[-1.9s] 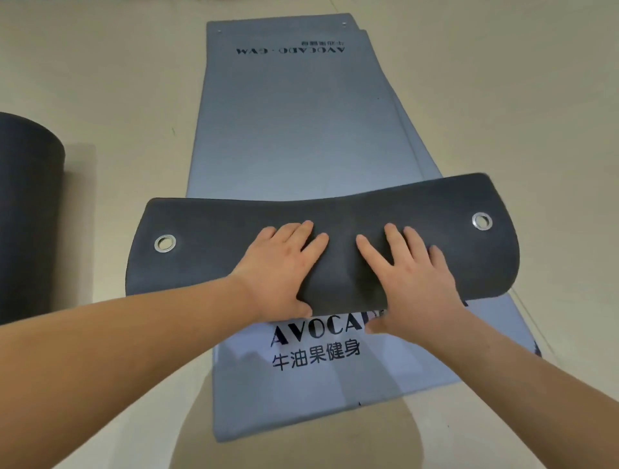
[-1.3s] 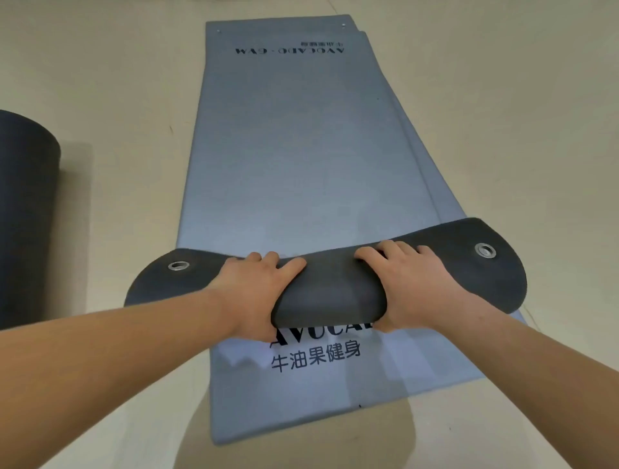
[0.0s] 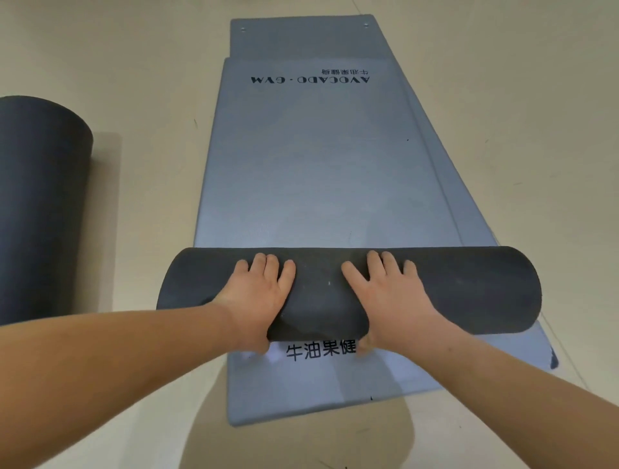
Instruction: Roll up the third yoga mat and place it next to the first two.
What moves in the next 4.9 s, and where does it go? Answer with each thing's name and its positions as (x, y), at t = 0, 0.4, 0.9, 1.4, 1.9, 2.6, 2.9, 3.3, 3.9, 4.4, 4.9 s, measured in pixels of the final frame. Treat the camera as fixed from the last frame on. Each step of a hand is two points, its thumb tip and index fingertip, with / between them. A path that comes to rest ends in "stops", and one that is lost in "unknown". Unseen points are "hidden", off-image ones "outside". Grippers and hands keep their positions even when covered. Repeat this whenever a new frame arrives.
blue and black yoga mat: (331, 280) (354, 319) (341, 289) (328, 255) (328, 244) (338, 277) (324, 253) (299, 241) (302, 228) (326, 235) (292, 233)
left hand: (267, 340)/(288, 260) (292, 375)/(306, 320) (275, 278)/(269, 241) (291, 328)/(294, 245) (275, 301)/(293, 224) (277, 275)/(269, 236) (287, 307)/(268, 258) (273, 294)/(259, 221) (262, 300)/(251, 214) (292, 303)/(275, 264) (243, 250)/(225, 217)
right hand: (356, 352)/(350, 267) (415, 372)/(373, 290) (368, 341)/(360, 245) (350, 249)/(348, 208) (358, 291)/(347, 208) (366, 329)/(364, 225) (349, 285)/(336, 208) (331, 248)/(307, 204) (310, 269)/(291, 186) (333, 278)/(325, 201) (297, 216)/(304, 181)

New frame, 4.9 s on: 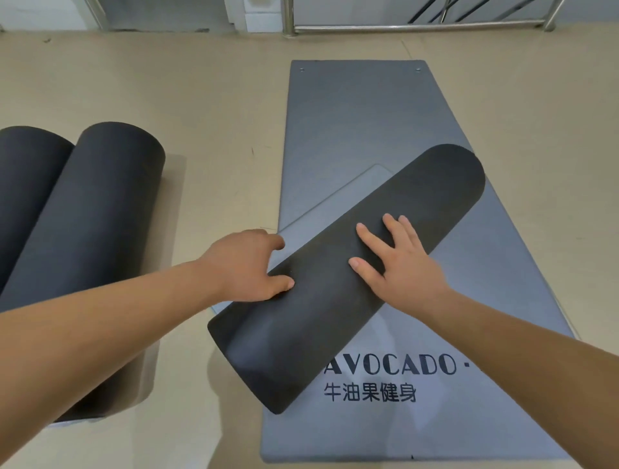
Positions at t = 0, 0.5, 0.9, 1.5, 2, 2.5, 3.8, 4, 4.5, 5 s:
blue and black yoga mat: (348, 271) (328, 236) (320, 231) (212, 243) (174, 233) (168, 234) (166, 240) (170, 241) (179, 245) (165, 235)
left hand: (302, 283)/(284, 248) (295, 317)/(265, 250) (277, 292)/(259, 250) (216, 316)/(185, 291) (181, 306)/(145, 283) (194, 297)/(149, 286) (194, 318)/(147, 246) (204, 318)/(156, 247) (209, 315)/(158, 273) (175, 303)/(143, 267)
right hand: (354, 255)/(362, 220) (337, 241)/(362, 210) (306, 271)/(353, 233) (216, 272)/(249, 229) (159, 267)/(205, 212) (158, 265)/(197, 218) (179, 279)/(178, 246) (193, 279)/(195, 245) (195, 284)/(224, 252) (175, 282)/(175, 249)

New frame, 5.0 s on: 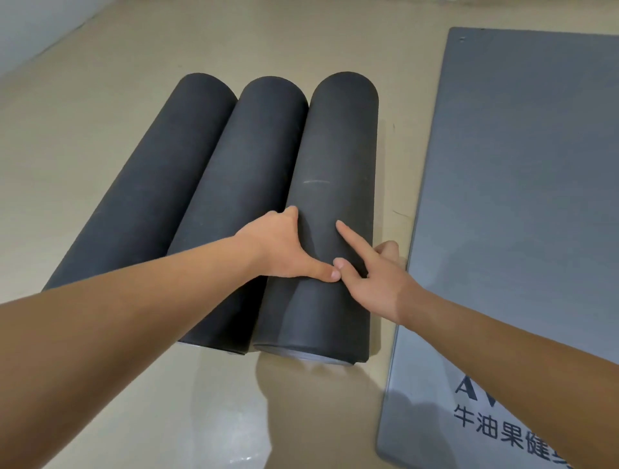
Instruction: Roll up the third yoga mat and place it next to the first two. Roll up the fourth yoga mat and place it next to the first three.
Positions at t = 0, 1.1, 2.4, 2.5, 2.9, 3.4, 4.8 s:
blue and black yoga mat: (331, 203) (364, 211) stops
blue and black yoga mat: (527, 203) (527, 203) (517, 236) (523, 234) (509, 292) (499, 295) (488, 314)
left hand: (343, 276)/(301, 229) (495, 401)/(519, 343) outside/(562, 464) outside (616, 458)/(607, 423) (575, 466)/outside (574, 372)/(562, 325)
right hand: (338, 254)/(341, 220) (574, 391)/(553, 379) outside outside outside outside outside

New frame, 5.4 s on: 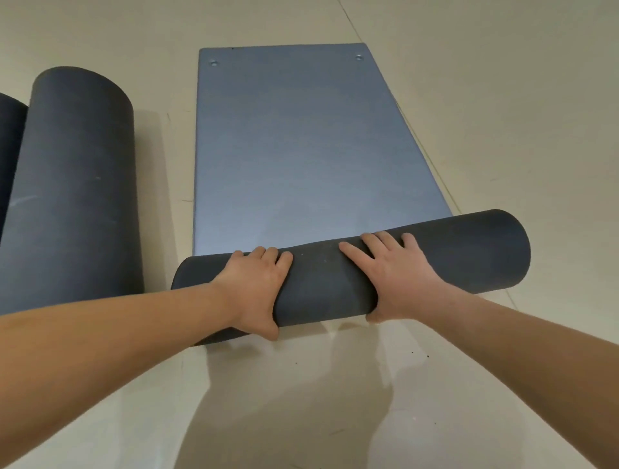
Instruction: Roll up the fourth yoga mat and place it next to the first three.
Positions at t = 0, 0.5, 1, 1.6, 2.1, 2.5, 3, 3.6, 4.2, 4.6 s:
blue and black yoga mat: (324, 256) (348, 310) (328, 279) (315, 257) (349, 310) (324, 270) (300, 248) (299, 229) (325, 232) (303, 215)
left hand: (278, 332)/(286, 262) (299, 385)/(315, 333) (290, 375)/(281, 283) (262, 314)/(271, 258) (288, 350)/(294, 291) (276, 351)/(253, 298) (238, 301)/(230, 236) (240, 307)/(223, 242) (282, 311)/(275, 292) (250, 299)/(228, 277)
right hand: (363, 325)/(342, 243) (417, 359)/(365, 289) (360, 256)/(361, 224) (343, 308)/(322, 230) (388, 336)/(337, 260) (328, 240)/(332, 200) (315, 304)/(293, 210) (300, 267)/(292, 199) (326, 257)/(335, 222) (278, 246)/(272, 203)

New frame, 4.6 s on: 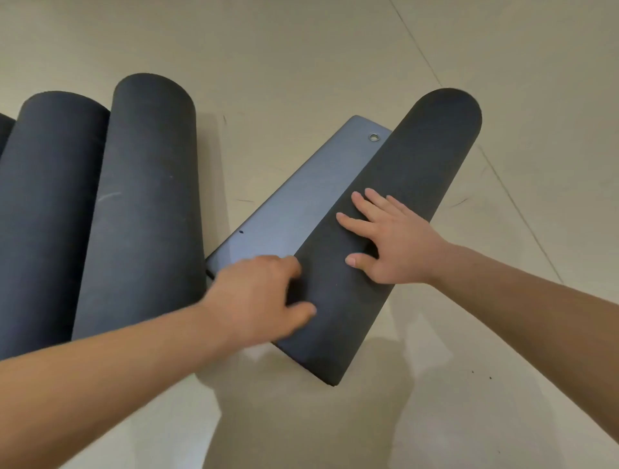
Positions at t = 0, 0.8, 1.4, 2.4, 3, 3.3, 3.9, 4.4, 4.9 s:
blue and black yoga mat: (372, 222) (349, 204) (354, 195) (324, 188) (282, 215) (276, 209) (255, 207) (258, 211) (258, 211)
left hand: (318, 304)/(294, 281) (308, 318)/(285, 265) (331, 305)/(306, 267) (317, 297)/(278, 264) (308, 331)/(276, 297) (279, 286)/(260, 286) (230, 258)/(199, 276) (214, 220)/(207, 213) outside
right hand: (344, 252)/(336, 208) (339, 293)/(367, 236) (363, 239)/(362, 205) (314, 262)/(325, 213) (300, 284)/(314, 215) (275, 277)/(304, 213) (249, 253)/(283, 198) (305, 245)/(312, 249) outside

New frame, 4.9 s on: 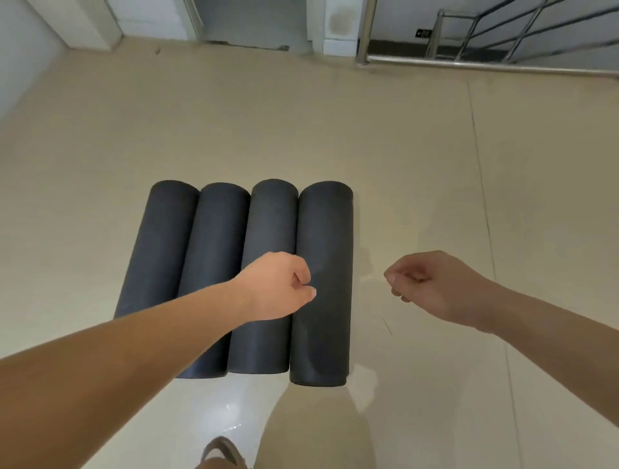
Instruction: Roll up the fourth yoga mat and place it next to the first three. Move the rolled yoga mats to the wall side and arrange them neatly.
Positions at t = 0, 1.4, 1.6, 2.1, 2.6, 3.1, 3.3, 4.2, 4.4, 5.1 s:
rolled black yoga mat: (155, 256) (155, 256) (155, 256) (155, 256) (155, 256) (155, 256) (155, 256) (138, 249) (125, 242) (88, 190)
left hand: (312, 286)/(307, 285) outside outside outside outside (24, 47)/(27, 75) (89, 135)/(93, 155) (138, 222)/(143, 239) (121, 211)/(149, 237) (130, 179)/(93, 188)
right hand: (391, 276)/(390, 291) outside outside outside outside outside (49, 78)/(54, 90) (139, 193)/(119, 221) (123, 190)/(105, 207) (123, 163)/(116, 164)

